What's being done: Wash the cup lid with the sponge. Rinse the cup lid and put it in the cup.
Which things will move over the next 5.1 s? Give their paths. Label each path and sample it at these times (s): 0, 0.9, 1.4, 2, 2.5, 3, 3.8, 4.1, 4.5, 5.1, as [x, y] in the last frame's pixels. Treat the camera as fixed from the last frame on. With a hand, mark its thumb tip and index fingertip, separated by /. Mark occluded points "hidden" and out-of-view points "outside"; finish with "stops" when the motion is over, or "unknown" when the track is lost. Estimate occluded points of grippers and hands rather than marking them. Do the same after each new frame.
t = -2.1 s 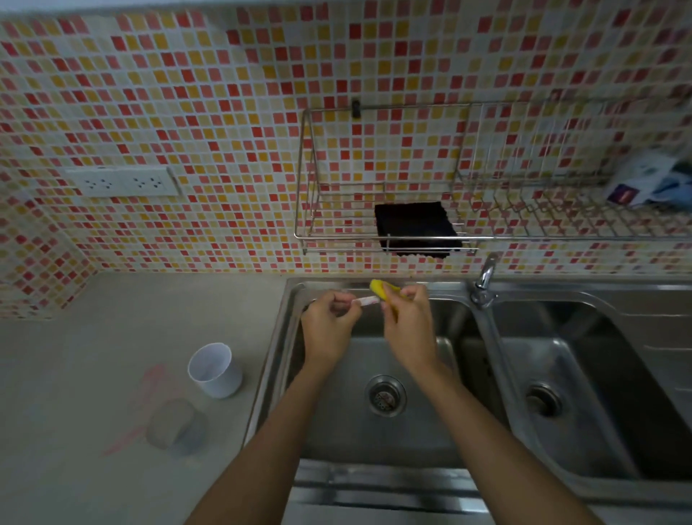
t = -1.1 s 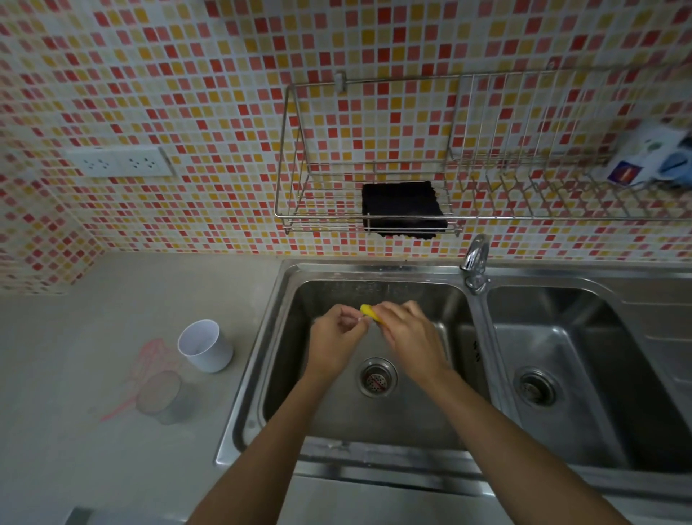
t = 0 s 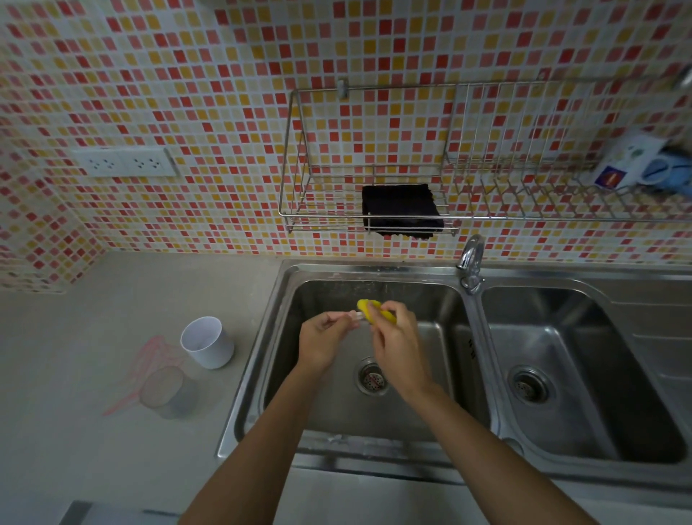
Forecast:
yellow and green sponge: [374, 311] [381, 302] [387, 304] [405, 299] [408, 323] [476, 291] [466, 332] [452, 332] [450, 321] [479, 285]
small white plastic tube: [356, 316] [359, 308] [369, 308] [386, 310] [393, 315] [448, 304] [457, 302] [451, 295] [409, 298] [383, 326]
left hand: [354, 319]/[356, 320] [353, 312]/[355, 309] [356, 307]/[361, 311] [371, 308]/[372, 306] [393, 316]/[397, 320] [438, 296]/[433, 292] [455, 292]/[460, 284] [445, 286]/[449, 277] [397, 291]/[397, 283] [371, 320]/[371, 314]
right hand: [375, 330]/[365, 301] [381, 324]/[377, 293] [383, 324]/[380, 293] [403, 316]/[407, 290] [409, 339]/[407, 307] [481, 297]/[485, 281] [472, 314]/[465, 305] [454, 316]/[449, 308] [446, 298]/[442, 298] [480, 268]/[474, 277]

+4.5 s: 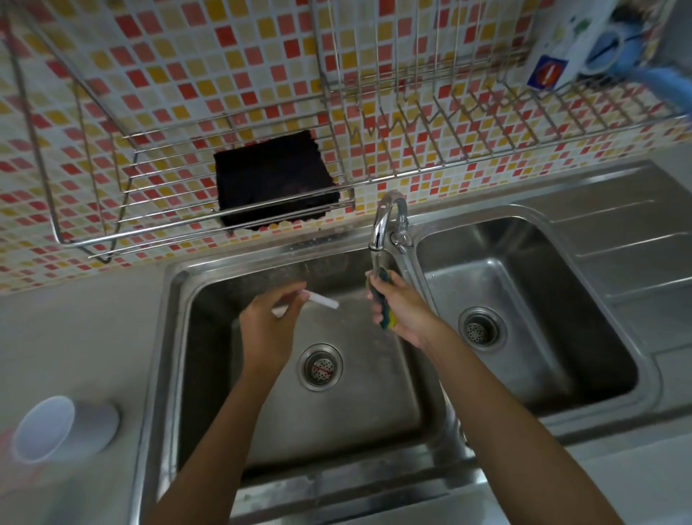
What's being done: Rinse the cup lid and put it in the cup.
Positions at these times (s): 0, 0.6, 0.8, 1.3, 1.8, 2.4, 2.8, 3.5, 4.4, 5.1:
yellow and green sponge: [384, 300] [410, 244] [409, 251] [368, 322] [329, 321] [175, 176] [170, 191] [190, 191] stops
small white plastic tube: [321, 300] [296, 345] [279, 345] [289, 372] [235, 401] [83, 354] [26, 366] [12, 440] hidden hidden
white cup-shaped lid: [65, 431] [65, 431] [65, 431] [65, 431] [65, 431] [65, 431] [65, 431] [56, 432] [74, 438] [8, 474]
clear plastic cup: [18, 523] [18, 523] [18, 523] [18, 523] [18, 523] [18, 523] [18, 523] [18, 523] [18, 523] [29, 491]
left hand: [303, 296]/[301, 284] [279, 342]/[277, 333] [264, 344]/[261, 337] [285, 375]/[280, 372] [226, 396]/[222, 396] [63, 337]/[56, 335] outside [5, 440]/[5, 433] outside [56, 501]/[25, 457]
right hand: [372, 279]/[367, 279] [405, 229]/[401, 240] [404, 244]/[398, 249] [363, 340]/[364, 342] [328, 350]/[326, 339] [125, 174]/[145, 190] [99, 201]/[108, 193] [13, 487]/[42, 415] [60, 490]/[72, 416] [18, 498]/outside

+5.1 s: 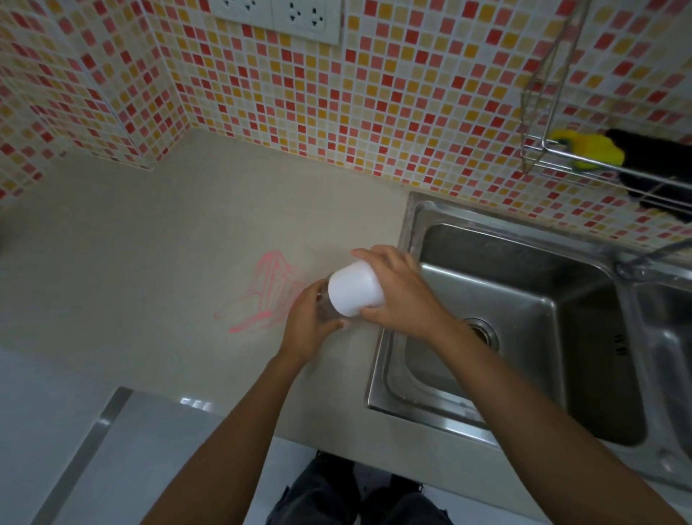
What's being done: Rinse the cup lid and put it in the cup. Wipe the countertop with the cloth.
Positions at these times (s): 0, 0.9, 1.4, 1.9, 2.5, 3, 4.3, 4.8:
white cup-shaped lid: [355, 288] [335, 295] [334, 295] [360, 301] [360, 301] [360, 301] [360, 301] [344, 292]
black cloth: [655, 170] [655, 170] [655, 170] [655, 170] [655, 170] [633, 167] [472, 237] [384, 291]
left hand: [351, 325]/[335, 282] [357, 318]/[338, 278] [357, 321]/[336, 279] [298, 282]/[274, 244] [589, 222]/[590, 159] [634, 171]/[630, 116] [402, 266]/[371, 226] [364, 323]/[338, 273]
right hand: [364, 309]/[356, 251] [340, 276]/[334, 261] [340, 277]/[332, 266] [383, 285]/[403, 254] [645, 235]/outside [646, 153]/outside [484, 253]/[494, 243] [388, 268]/[383, 293]

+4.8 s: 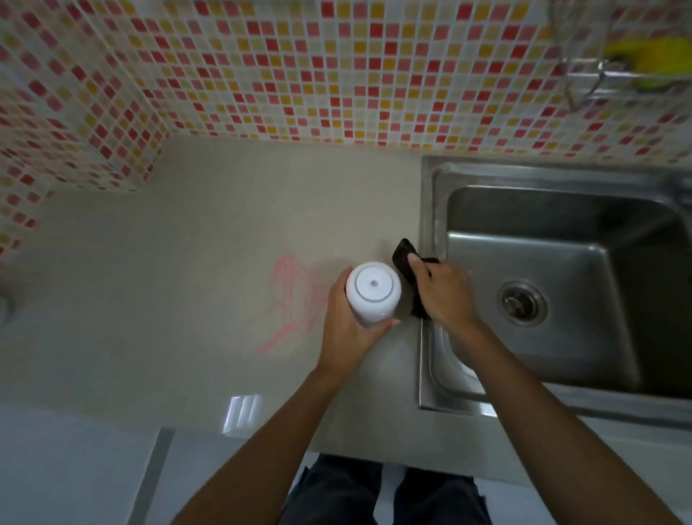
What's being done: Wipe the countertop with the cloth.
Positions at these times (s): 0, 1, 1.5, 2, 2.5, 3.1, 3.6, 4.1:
white cup-shaped lid: [373, 292] [154, 246] [119, 244] [139, 228] [174, 229] [204, 207] [230, 208] [219, 201]
black cloth: [414, 275] [298, 258] [311, 333] [257, 307] [356, 193] [376, 280] [398, 264] [396, 225]
left hand: [401, 321]/[361, 270] [202, 259]/[132, 233] [165, 259]/[99, 233] [179, 241]/[117, 219] [209, 245]/[156, 219] [235, 223]/[193, 199] [260, 224]/[223, 203] [252, 223]/[202, 187]
right hand: [417, 253]/[414, 279] [259, 280]/[254, 262] [280, 342]/[269, 316] [219, 312]/[221, 279] [315, 194]/[329, 171] [334, 271]/[344, 243] [364, 251]/[380, 226] [360, 210]/[384, 193]

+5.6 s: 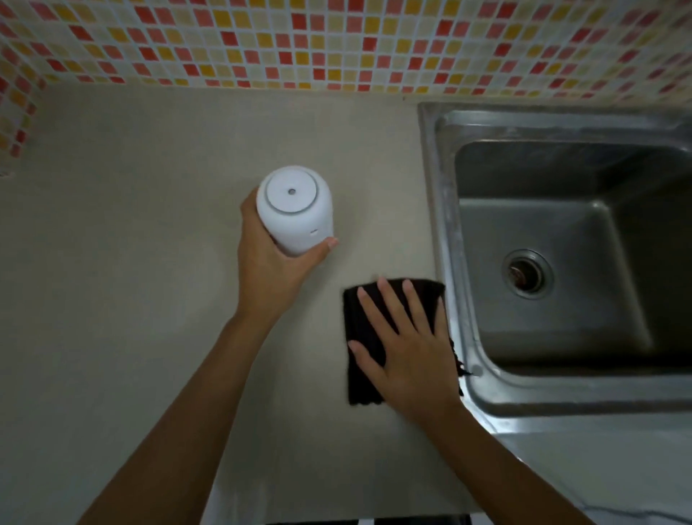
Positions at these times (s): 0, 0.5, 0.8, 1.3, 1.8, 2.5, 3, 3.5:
black cloth: [398, 340] [399, 340] [394, 335] [484, 280] outside outside outside outside
left hand: [335, 239]/[270, 183] [311, 278]/[268, 265] [369, 291]/[350, 287] [449, 260]/[440, 246] outside outside outside outside
right hand: [358, 344]/[367, 295] [381, 321]/[386, 275] [438, 298]/[459, 266] [551, 258]/[544, 251] outside outside outside outside

